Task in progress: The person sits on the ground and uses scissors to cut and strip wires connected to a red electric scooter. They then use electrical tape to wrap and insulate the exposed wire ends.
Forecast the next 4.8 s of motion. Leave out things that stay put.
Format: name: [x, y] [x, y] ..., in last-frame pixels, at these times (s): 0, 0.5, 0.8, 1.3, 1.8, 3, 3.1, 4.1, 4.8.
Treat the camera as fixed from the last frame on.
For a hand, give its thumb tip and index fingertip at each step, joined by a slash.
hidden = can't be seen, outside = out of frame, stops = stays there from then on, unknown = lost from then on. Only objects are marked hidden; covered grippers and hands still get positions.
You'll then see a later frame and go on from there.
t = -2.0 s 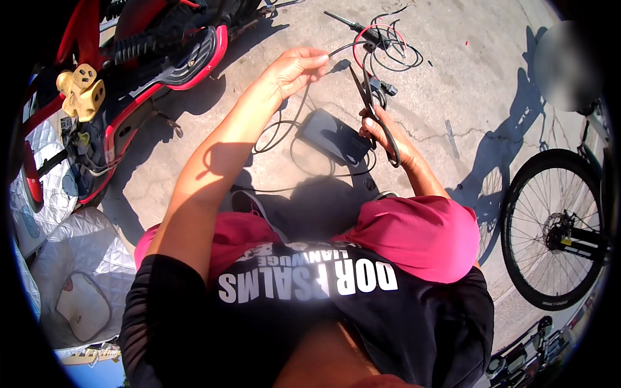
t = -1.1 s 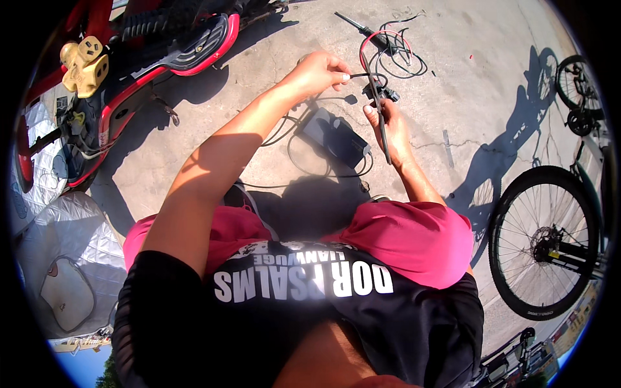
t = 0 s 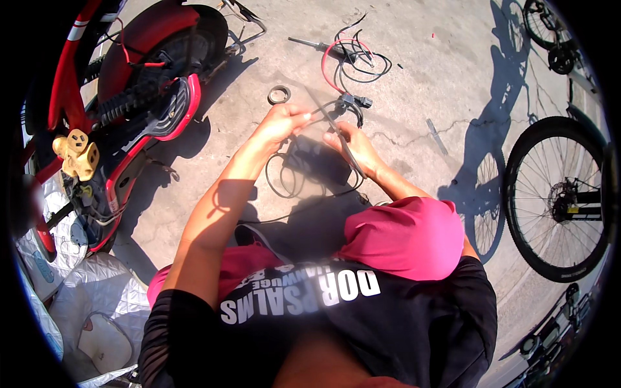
black scissors: [339, 134] [343, 122] [335, 119] [333, 118] [334, 113] [332, 120] [331, 121] [330, 124] [351, 103]
black charger cable: [291, 145] [294, 128] [292, 138] [287, 143] [292, 137] [302, 129] [302, 133] [294, 133] [288, 149]
black plug with short cable stub: [341, 103] [319, 98] stops
left hand: [308, 118]/[314, 120] [294, 107]/[301, 105] [301, 112]/[307, 107] [304, 113]/[309, 110] [301, 111]/[306, 103] [297, 94]/[305, 99] [302, 98]/[309, 102] [304, 92]/[307, 105] [311, 105]/[318, 112]
right hand: [325, 134]/[332, 133] [332, 133]/[344, 117] [330, 136]/[339, 111] [329, 131]/[335, 110] [329, 131]/[335, 104] [325, 133]/[332, 121] [322, 136]/[332, 116] [322, 134]/[324, 125] [336, 118]/[333, 109]

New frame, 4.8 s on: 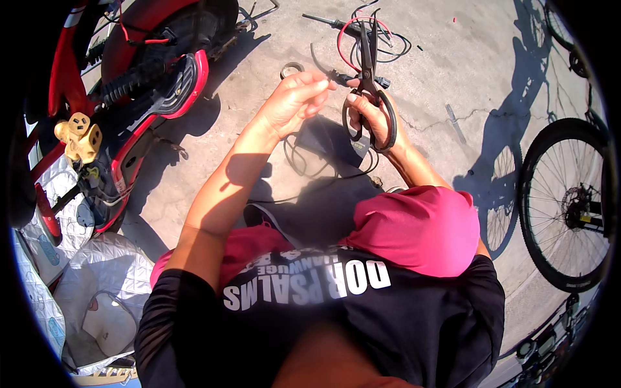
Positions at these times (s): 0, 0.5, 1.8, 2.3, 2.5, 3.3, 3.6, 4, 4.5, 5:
black scissors: [368, 81] [363, 90] [367, 89] [377, 72] [370, 75] [367, 82] [367, 84] [363, 93] [360, 99] [390, 85]
black charger cable: [300, 126] [310, 119] [326, 120] [337, 126] [335, 134] [337, 138] [336, 149] [335, 145] [340, 139] [325, 140]
left hand: [325, 81]/[333, 88] [326, 78]/[335, 75] [323, 74]/[331, 84] [342, 87]/[348, 97] [350, 98]/[352, 115] [344, 97]/[351, 112] [343, 100]/[349, 112] [346, 105]/[348, 115] [341, 106]/[344, 119] [337, 104]/[349, 112]
right hand: [352, 96]/[349, 86] [361, 109]/[372, 84] [372, 101]/[381, 82] [359, 84]/[358, 73] [352, 94]/[349, 77] [352, 98]/[351, 83] [352, 102]/[352, 87] [350, 111]/[358, 94] [354, 110]/[358, 94] [376, 89]/[385, 84]

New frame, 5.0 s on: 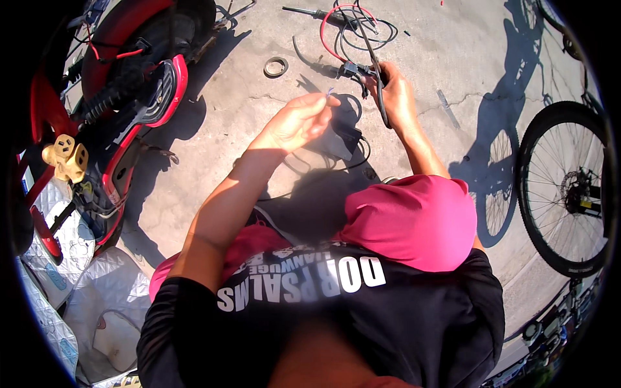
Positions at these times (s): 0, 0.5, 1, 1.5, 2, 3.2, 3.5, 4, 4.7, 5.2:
black scissors: [377, 73] [364, 73] [367, 76] [366, 76] [371, 79] [407, 99] stops
black charger cable: [312, 136] [321, 135] [323, 134] [318, 125] [316, 119] [329, 128] [330, 129] [333, 120] stops
left hand: [322, 97]/[335, 104] [329, 97]/[335, 98] [326, 92]/[332, 90] [323, 90]/[327, 84] [319, 95]/[326, 89] [327, 104]/[333, 98] [327, 100]/[330, 98] [332, 75]/[332, 73] [332, 95]/[335, 89] [324, 91]/[325, 87]
right hand: [363, 78]/[372, 72] [343, 90]/[343, 73] [343, 92]/[346, 74] [342, 89]/[348, 75] [359, 78]/[358, 83] [340, 102]/[335, 115] [342, 99]/[336, 114] [333, 96]/[343, 109] [336, 100]/[332, 110] [329, 102]/[329, 114]

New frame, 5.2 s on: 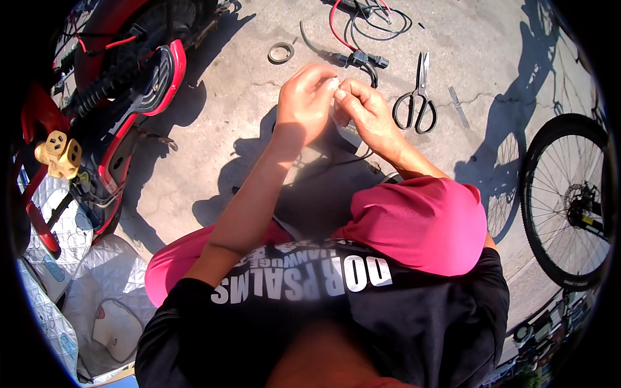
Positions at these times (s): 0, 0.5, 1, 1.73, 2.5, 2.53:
black charger cable: [338, 114] [331, 125] [324, 120] [358, 103] [338, 130] [339, 128]
left hand: [332, 83]/[333, 79] [328, 76]/[328, 73] [300, 69]/[306, 67] [346, 90]/[347, 77] [328, 80]/[331, 88] [329, 79]/[333, 88]
right hand: [337, 95]/[336, 107] [326, 112]/[333, 111] [322, 121]/[331, 131] [364, 80]/[362, 100] [338, 118]/[341, 125] [342, 111]/[347, 121]

